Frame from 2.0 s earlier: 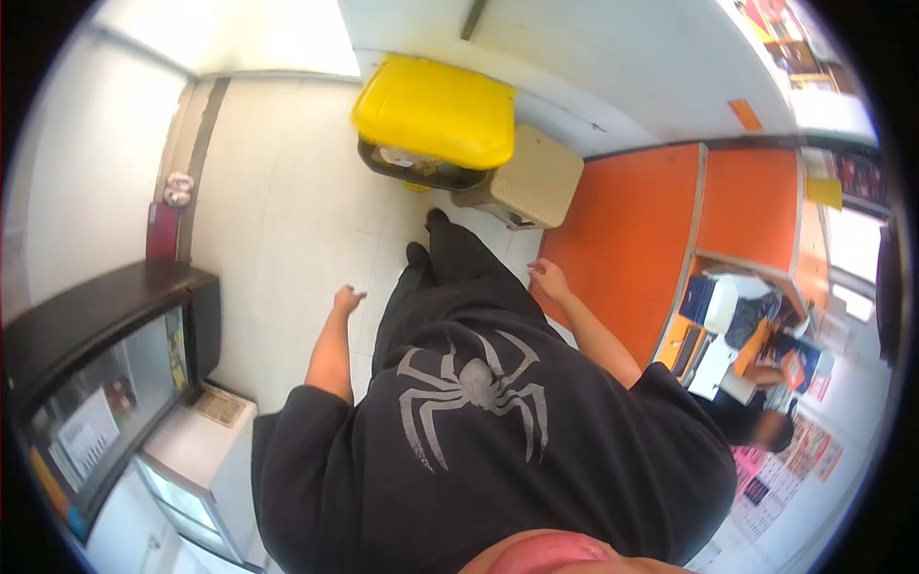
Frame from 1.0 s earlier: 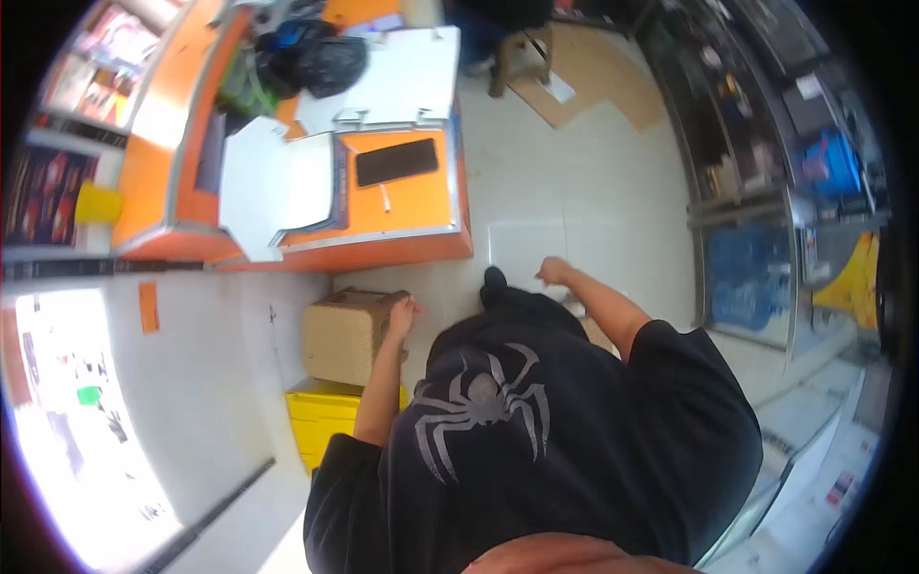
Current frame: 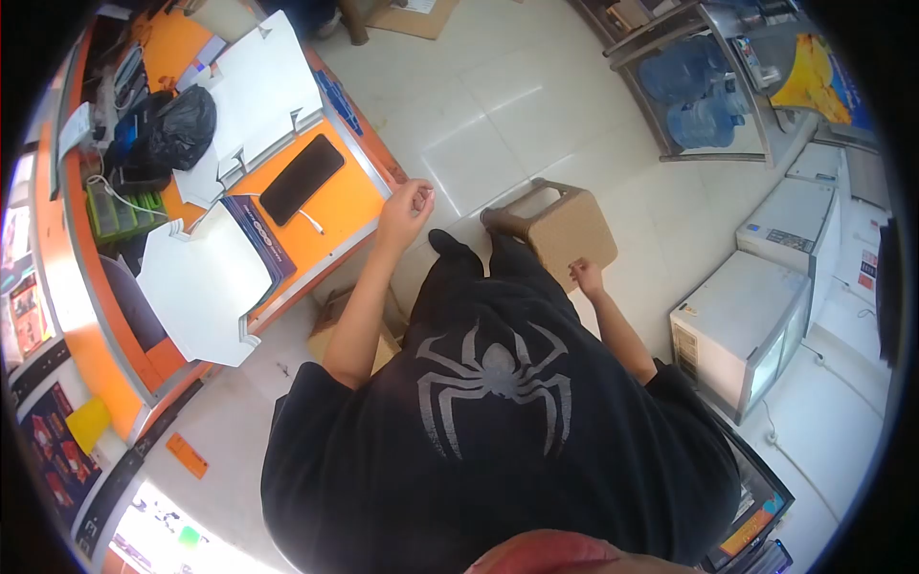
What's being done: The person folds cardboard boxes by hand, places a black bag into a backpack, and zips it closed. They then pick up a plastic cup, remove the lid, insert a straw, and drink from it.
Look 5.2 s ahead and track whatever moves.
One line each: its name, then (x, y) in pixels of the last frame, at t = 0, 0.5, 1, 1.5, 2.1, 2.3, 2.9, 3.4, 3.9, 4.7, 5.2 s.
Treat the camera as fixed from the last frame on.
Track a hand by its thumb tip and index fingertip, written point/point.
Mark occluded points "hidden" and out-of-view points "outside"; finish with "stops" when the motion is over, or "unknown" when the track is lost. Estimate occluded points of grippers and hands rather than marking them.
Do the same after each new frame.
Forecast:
white tumbler with metal straw: (225, 16) (225, 16) (225, 16) (225, 16) (225, 16) (225, 16) (223, 15) outside (315, 150) (343, 193) (339, 197)
clear plastic tumbler lid: hidden hidden hidden hidden hidden hidden hidden hidden (229, 10) (290, 207) (300, 222)
left hand: (433, 197)/(428, 189) (433, 196)/(429, 189) (408, 158)/(400, 158) (406, 155)/(398, 161) (398, 154)/(393, 163) (338, 123)/(350, 123) outside/(182, 17) outside (314, 109)/(225, 167) (354, 178)/(292, 234) (357, 180)/(291, 235)
right hand: (570, 267)/(569, 270) (564, 268)/(568, 266) (469, 94)/(480, 103) (520, 91)/(530, 92) (465, 71)/(480, 78) (357, 17)/(360, 17) (234, 15)/(208, 15) (227, 13)/(215, 14) (243, 7)/(198, 30) (338, 210)/(271, 183) (337, 212)/(277, 201)

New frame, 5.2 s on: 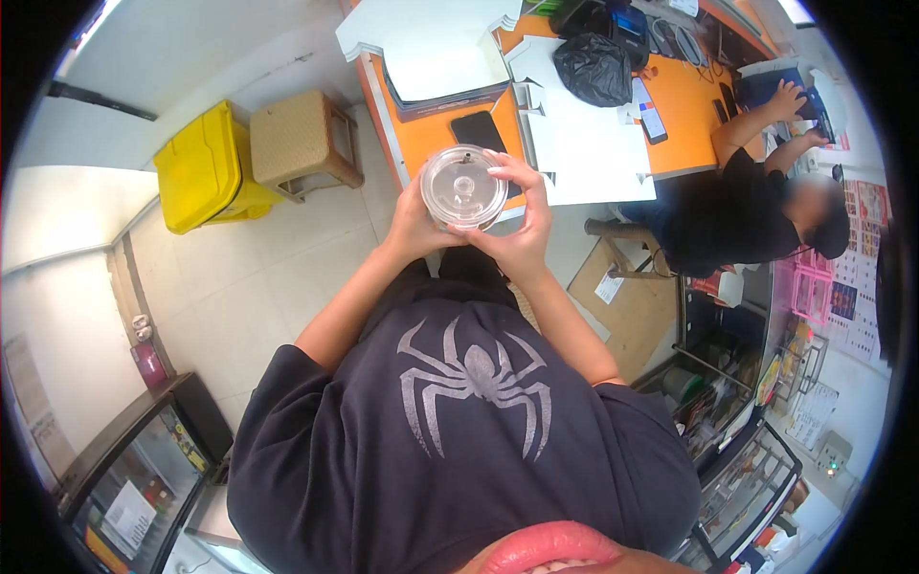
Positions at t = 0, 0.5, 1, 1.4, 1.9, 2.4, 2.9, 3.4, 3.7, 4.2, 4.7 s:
white tumbler with metal straw: (459, 195) (464, 200) (457, 197) (455, 195) (460, 206) (455, 194) (491, 212) (629, 294) (709, 287) (750, 219) (730, 200)
clear plastic tumbler lid: (464, 187) (467, 195) (456, 193) (453, 191) (465, 204) (465, 191) (502, 207) (657, 320) (736, 324) (788, 234) (766, 219)
left hand: (474, 234)/(449, 155) (480, 238)/(446, 152) (476, 239)/(443, 150) (471, 238)/(453, 160) (471, 245)/(452, 157) (451, 230)/(441, 163) (524, 259)/(482, 176) (556, 240)/(551, 191) (590, 199)/(585, 190) (579, 223)/(573, 219) (577, 190)/(567, 175)
right hand: (457, 224)/(495, 175) (464, 234)/(494, 185) (422, 212)/(490, 130) (422, 206)/(471, 139) (443, 255)/(497, 196) (465, 237)/(487, 211) (454, 254)/(521, 208) (612, 267)/(636, 242) (716, 242)/(735, 223) (732, 177)/(750, 162) (712, 166)/(727, 144)

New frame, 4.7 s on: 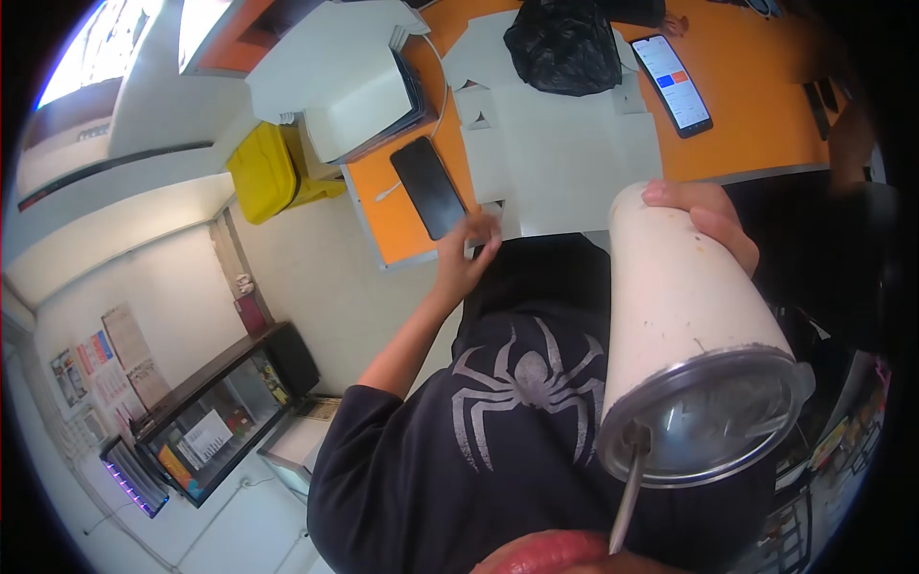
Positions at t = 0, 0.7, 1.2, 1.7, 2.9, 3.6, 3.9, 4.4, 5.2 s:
white tumbler with metal straw: (686, 319) (720, 313) (728, 314) (729, 325) (714, 340) (711, 338) (719, 330) (718, 322) (693, 280)
clear plastic tumbler lid: (704, 416) (751, 391) (762, 392) (759, 403) (739, 416) (734, 415) (743, 415) (746, 412) (731, 318)
black plastic bag: (563, 46) (571, 51) outside outside hidden hidden hidden hidden hidden
left hand: (501, 239)/(490, 220) (572, 54)/(532, 30) outside outside outside outside (466, 68)/(441, 41) (339, 209)/(315, 215) (350, 203)/(335, 205)
right hand: (639, 255)/(681, 208) (695, 249)/(745, 214) (708, 254)/(760, 218) (710, 269)/(762, 233) (684, 286)/(738, 241) (674, 286)/(728, 243) (688, 281)/(745, 234) (693, 280)/(745, 220) (690, 220)/(706, 133)

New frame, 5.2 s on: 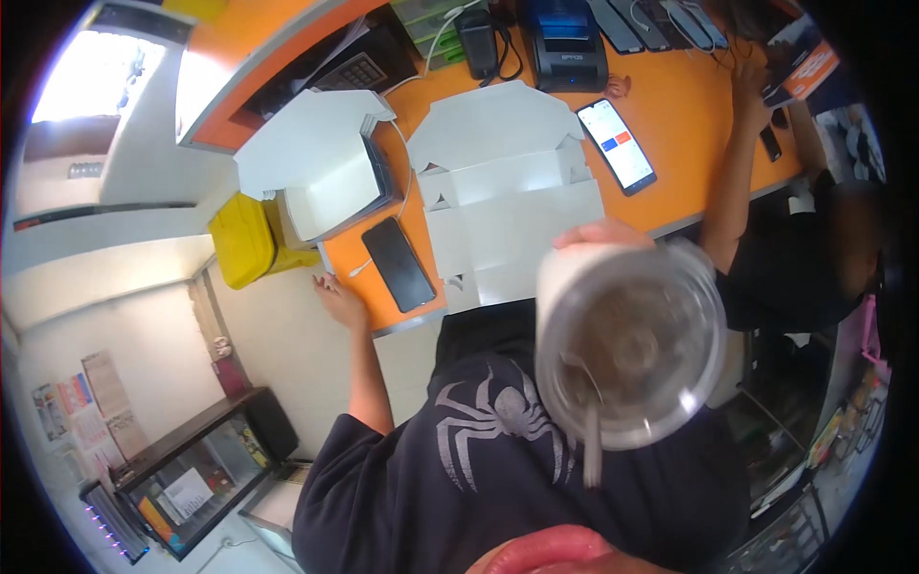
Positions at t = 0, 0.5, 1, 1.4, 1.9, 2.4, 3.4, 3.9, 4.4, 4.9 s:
white tumbler with metal straw: (610, 323) (434, 76) (391, 65) (403, 100) stops
clear plastic tumbler lid: (632, 347) (434, 59) (361, 50) hidden hidden hidden hidden hidden (414, 449) hidden
left hand: (328, 276)/(314, 277) (323, 276)/(310, 277) (322, 274)/(310, 275) (311, 333)/(318, 326) (457, 359)/(448, 360) (496, 345)/(488, 344) (479, 320)/(473, 313) (472, 334)/(471, 324) (409, 527)/(392, 537) outside
right hand: (587, 279)/(600, 207) (405, 117)/(433, 71) (384, 93)/(397, 56) (499, 120)/(496, 93) (576, 331)/(583, 320) (552, 339)/(562, 323) (518, 312)/(550, 280) (526, 310)/(550, 286) (504, 327)/(504, 318) (401, 353)/(398, 329)

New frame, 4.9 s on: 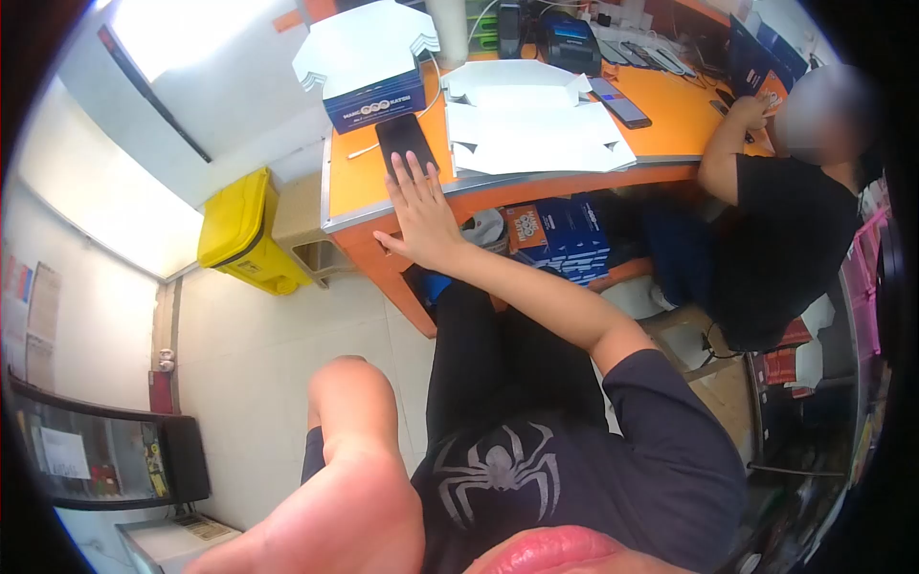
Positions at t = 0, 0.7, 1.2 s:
right hand: (378, 231)/(391, 176) (368, 236)/(389, 177) (353, 292)/(353, 280)

